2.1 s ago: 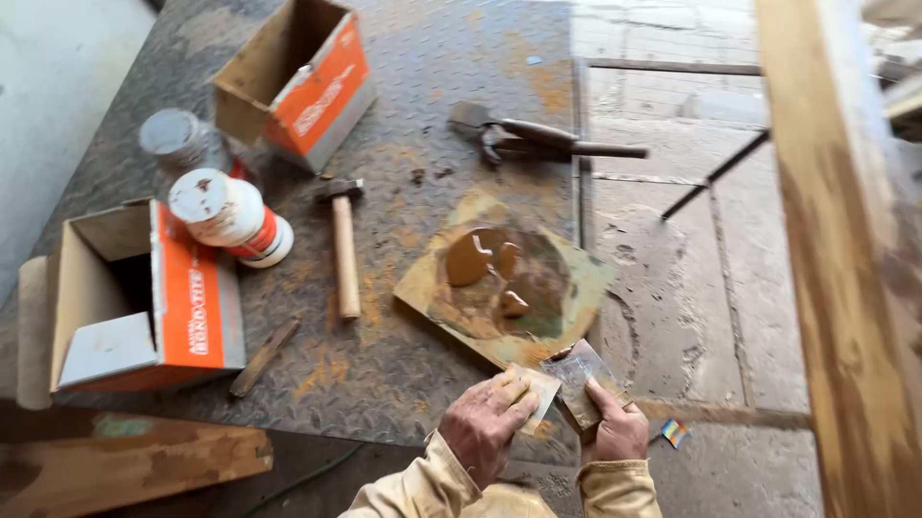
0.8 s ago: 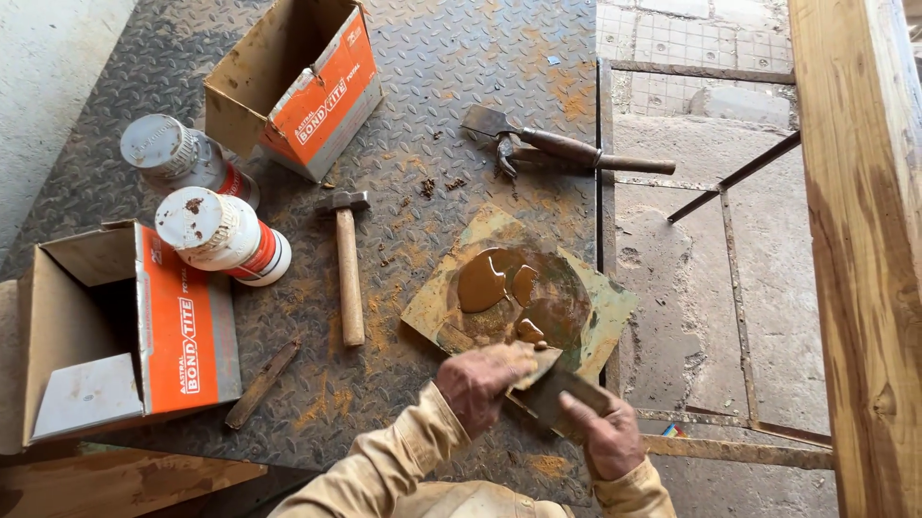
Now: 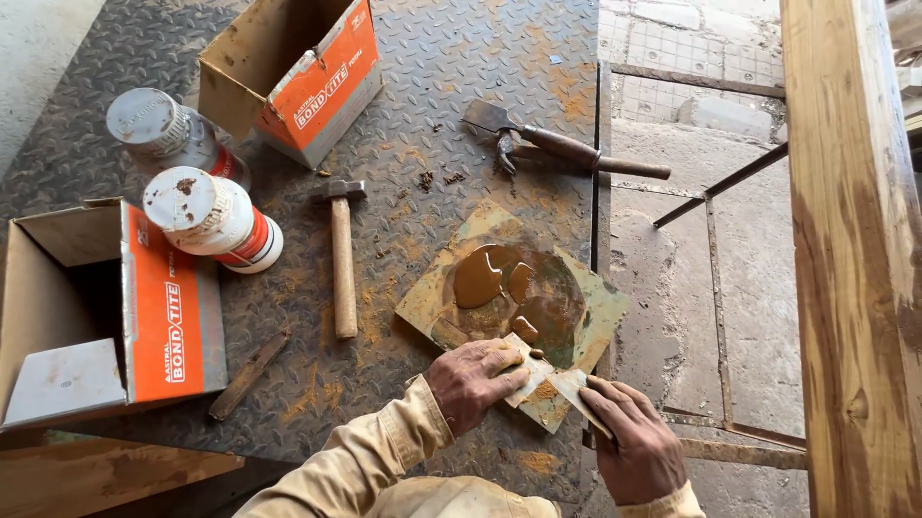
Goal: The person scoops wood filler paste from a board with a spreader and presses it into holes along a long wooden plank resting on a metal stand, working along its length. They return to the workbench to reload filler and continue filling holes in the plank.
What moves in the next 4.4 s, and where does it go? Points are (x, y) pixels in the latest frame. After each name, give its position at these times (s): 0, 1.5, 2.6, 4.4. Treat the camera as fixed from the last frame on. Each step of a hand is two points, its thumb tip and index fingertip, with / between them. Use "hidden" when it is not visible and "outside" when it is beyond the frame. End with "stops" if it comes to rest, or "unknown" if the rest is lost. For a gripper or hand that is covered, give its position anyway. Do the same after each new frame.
pale yellowish spreader card: (524, 368) (483, 369) (460, 359) (702, 516)
dark metal scraper blade: (579, 396) (588, 368) (536, 305) outside
left hand: (503, 387)/(524, 369) (463, 391)/(477, 368) (444, 390)/(452, 358) (674, 509)/(704, 504)
right hand: (593, 419)/(584, 388) (587, 354)/(599, 354) (557, 309)/(535, 292) outside

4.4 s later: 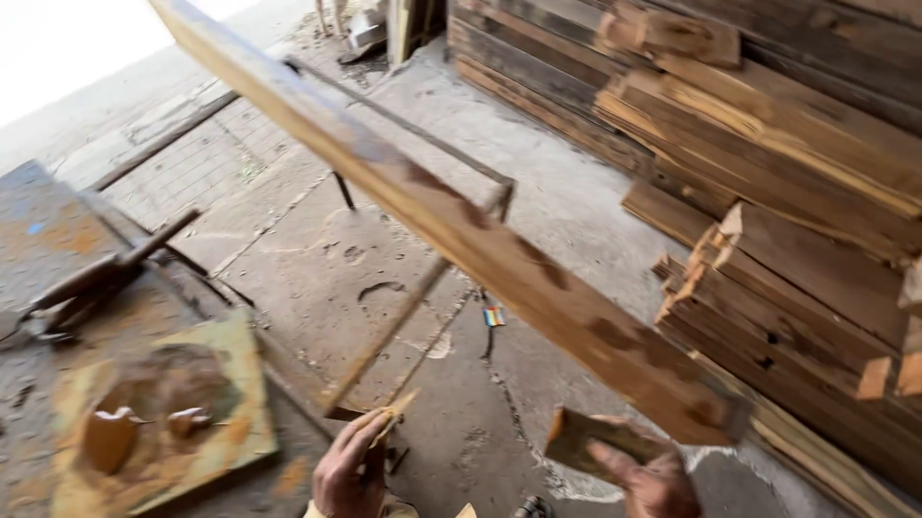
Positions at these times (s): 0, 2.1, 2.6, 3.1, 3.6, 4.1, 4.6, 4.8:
pale yellowish spreader card: (393, 416) hidden hidden (700, 374) (689, 347) (674, 349) stops
dark metal scraper blade: (594, 443) (746, 169) (594, 120) (479, 144) (487, 195) (514, 193) (471, 198) (487, 201)
right hand: (602, 451)/(592, 427) (752, 160)/(723, 168) (599, 114)/(579, 126) (486, 138)/(469, 151) (495, 167)/(492, 196) (526, 167)/(521, 196) (468, 189)/(467, 203) (487, 188)/(489, 207)

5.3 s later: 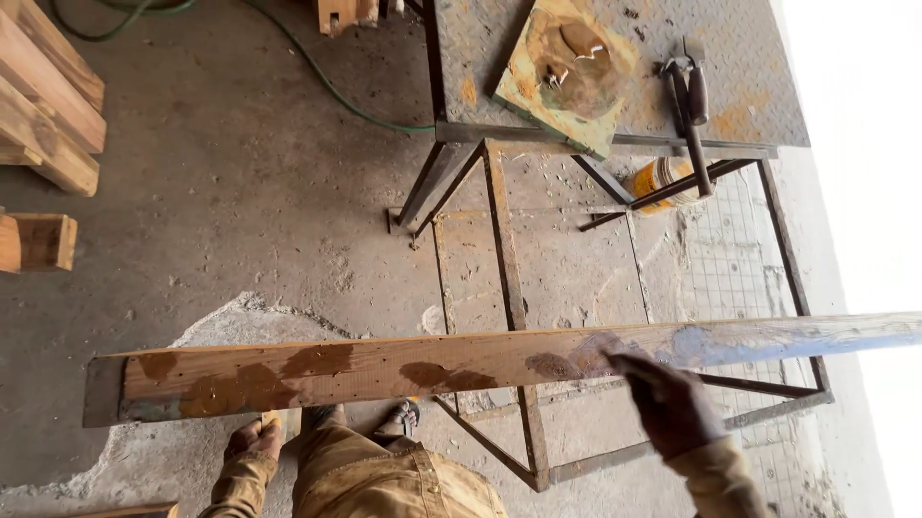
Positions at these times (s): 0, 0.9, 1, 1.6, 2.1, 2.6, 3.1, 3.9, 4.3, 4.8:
pale yellowish spreader card: (281, 424) (274, 438) (275, 436) (284, 437) (277, 432) (265, 437) (270, 431) (270, 425) stops
dark metal scraper blade: (619, 358) (576, 330) (598, 318) (526, 330) (492, 331) (472, 331) (516, 318) (524, 366) (499, 365) (531, 359)
left hand: (275, 420)/(260, 425) (268, 438)/(248, 446) (268, 440)/(248, 449) (272, 438)/(257, 447) (269, 431)/(254, 435) (255, 443)/(243, 451) (263, 431)/(257, 437) (262, 427)/(257, 434) (269, 428)/(253, 428) (267, 426)/(251, 430)
right hand: (626, 374)/(602, 348) (596, 341)/(575, 324) (610, 332)/(587, 311) (539, 329)/(523, 327) (519, 353)/(490, 320) (485, 353)/(470, 326) (526, 326)/(501, 306) (541, 391)/(531, 363) (500, 391)/(502, 365) (548, 373)/(531, 355)

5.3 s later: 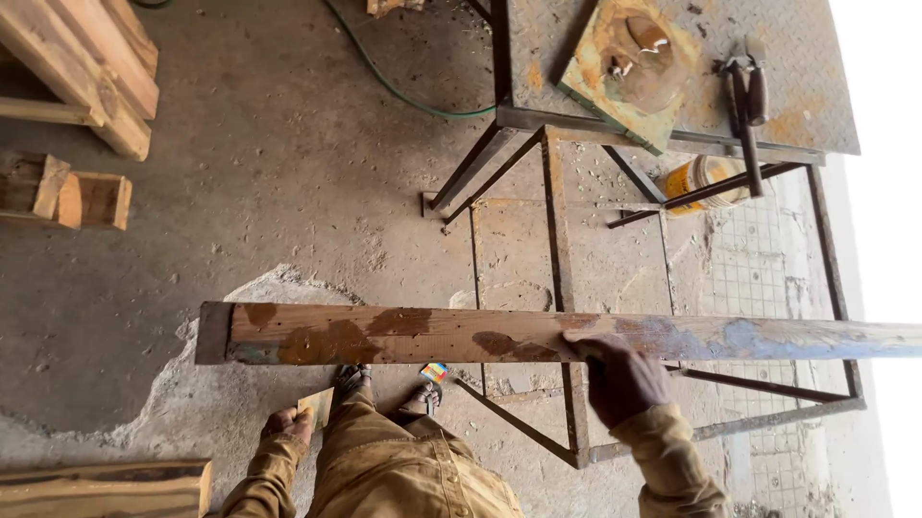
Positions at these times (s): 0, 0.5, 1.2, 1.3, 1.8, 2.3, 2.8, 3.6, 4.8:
pale yellowish spreader card: (316, 409) (318, 395) (318, 400) (313, 410) (320, 388) (315, 395) (296, 397) (291, 436) (250, 383)
dark metal scraper blade: (579, 341) (558, 359) (571, 342) (558, 347) (531, 343) (553, 336) (541, 292) (541, 316) (542, 330)
left hand: (309, 409)/(292, 413) (312, 396)/(306, 409) (313, 400)/(301, 404) (306, 408)/(295, 412) (312, 388)/(306, 393) (308, 393)/(295, 396) (289, 398)/(278, 400) (288, 437)/(285, 455) (244, 386)/(237, 394)
right hand: (592, 347)/(561, 336) (571, 383)/(562, 356) (582, 357)/(571, 345) (565, 360)/(557, 351) (543, 366)/(534, 341) (569, 351)/(555, 340) (560, 305)/(552, 286) (548, 319)/(527, 316) (555, 343)/(535, 331)

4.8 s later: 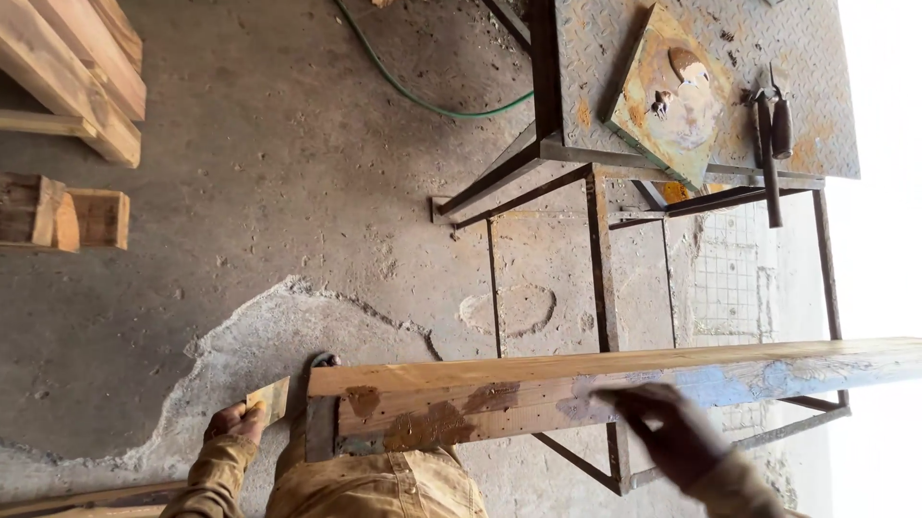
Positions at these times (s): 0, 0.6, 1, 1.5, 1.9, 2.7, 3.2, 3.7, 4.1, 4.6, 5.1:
pale yellowish spreader card: (268, 401) (280, 386) (279, 374) (272, 398) (262, 395) (343, 295) (341, 307) (338, 298) (355, 301) (356, 305) (360, 295)
dark metal scraper blade: (605, 394) (614, 409) (595, 413) (601, 416) (576, 423) (570, 408) (542, 402) (541, 398) (565, 384) (571, 392) (553, 390)
left hand: (263, 406)/(254, 413) (274, 389)/(264, 398) (276, 377)/(264, 387) (268, 398)/(251, 399) (260, 397)/(252, 400) (336, 317)/(342, 339) (334, 325)/(337, 310) (326, 320)/(333, 303) (338, 323)/(349, 312) stops
right hand: (619, 409)/(597, 393) (628, 443)/(627, 416) (593, 459)/(598, 414) (620, 435)/(609, 415) (583, 432)/(568, 411) (585, 431)/(584, 402) (549, 429)/(544, 401) (557, 433)/(542, 402) (560, 392)/(552, 379) (581, 412)/(566, 381) (572, 412)/(549, 386)

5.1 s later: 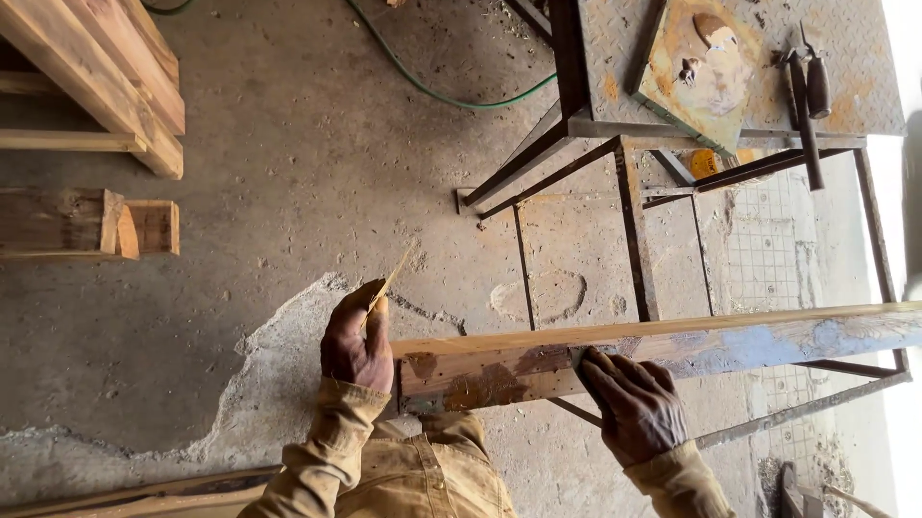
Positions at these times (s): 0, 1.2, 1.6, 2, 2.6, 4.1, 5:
pale yellowish spreader card: (390, 278) (389, 287) (377, 282) (376, 275) (375, 277) (368, 275) (390, 262)
dark metal scraper blade: (583, 360) (563, 389) (549, 403) (546, 402) (558, 373) (519, 388) hidden
left hand: (378, 302)/(379, 289) (380, 307)/(387, 294) (370, 297)/(368, 293) (368, 292)/(368, 288) (369, 300)/(368, 288) (361, 290)/(370, 299) (384, 285)/(382, 276)
right hand: (604, 380)/(579, 356) (584, 413)/(571, 390) (561, 419)/(553, 394) (559, 417)/(548, 402) (582, 384)/(553, 369) (559, 411)/(526, 388) unknown

